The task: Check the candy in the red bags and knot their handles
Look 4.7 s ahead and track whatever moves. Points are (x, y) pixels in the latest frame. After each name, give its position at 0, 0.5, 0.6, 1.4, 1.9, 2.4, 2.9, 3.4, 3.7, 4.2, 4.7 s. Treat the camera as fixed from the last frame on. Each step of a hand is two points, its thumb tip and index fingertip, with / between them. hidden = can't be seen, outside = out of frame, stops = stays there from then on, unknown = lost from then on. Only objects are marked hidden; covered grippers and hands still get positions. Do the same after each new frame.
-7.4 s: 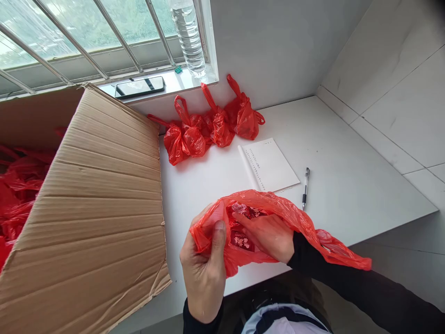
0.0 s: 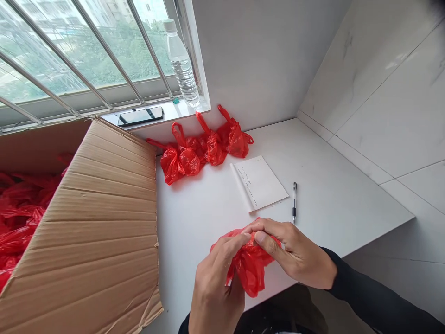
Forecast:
red plastic bag of candy: (250, 262) (249, 265) (249, 264) (237, 245) (234, 248) (243, 248) (240, 245) (241, 242) (249, 247) (245, 257) (243, 280)
left hand: (237, 260)/(255, 242) (246, 259)/(252, 248) (245, 261)/(253, 246) (194, 242)/(199, 236) (215, 236)/(212, 222) (227, 248)/(236, 239) (213, 245)/(216, 239) (205, 243)/(202, 247) (215, 253)/(210, 250) (202, 265)/(216, 267) (217, 261)/(228, 277)
right hand: (257, 235)/(242, 241) (254, 247)/(245, 252) (254, 246)/(246, 251) (270, 237)/(269, 246) (255, 252)/(252, 253) (259, 245)/(252, 247) (266, 235)/(264, 237) (282, 225)/(281, 227) (286, 249)/(284, 227) (301, 249)/(300, 246) (270, 267)/(268, 269)

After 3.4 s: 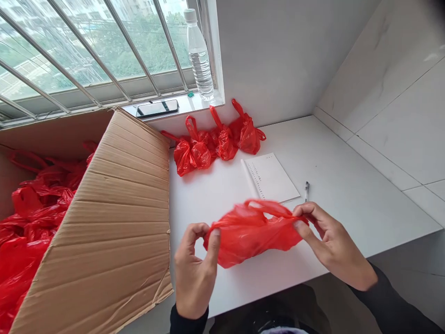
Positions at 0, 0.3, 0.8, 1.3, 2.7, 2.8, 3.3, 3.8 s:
red plastic bag of candy: (252, 234) (260, 239) (257, 247) (257, 268) (251, 270) (251, 267) (250, 259) (258, 262)
left hand: (217, 231)/(214, 235) (227, 241)/(222, 238) (216, 250)/(229, 254) (231, 248)/(241, 263) unknown
right hand: (295, 221)/(294, 222) (298, 244)/(297, 223) (315, 245)/(315, 242) (285, 258)/(283, 259) (276, 251)/(261, 238) (277, 249)/(265, 242) (264, 247)/(248, 228) (254, 238)/(248, 243)

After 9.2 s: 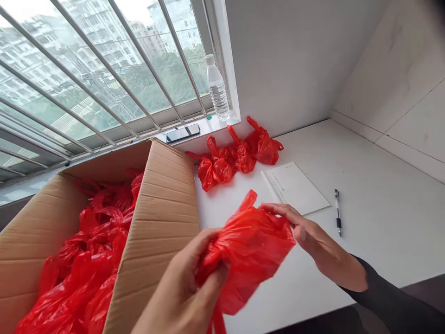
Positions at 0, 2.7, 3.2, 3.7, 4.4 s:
red plastic bag of candy: (207, 173) (207, 173) (207, 173) (206, 176) (229, 211)

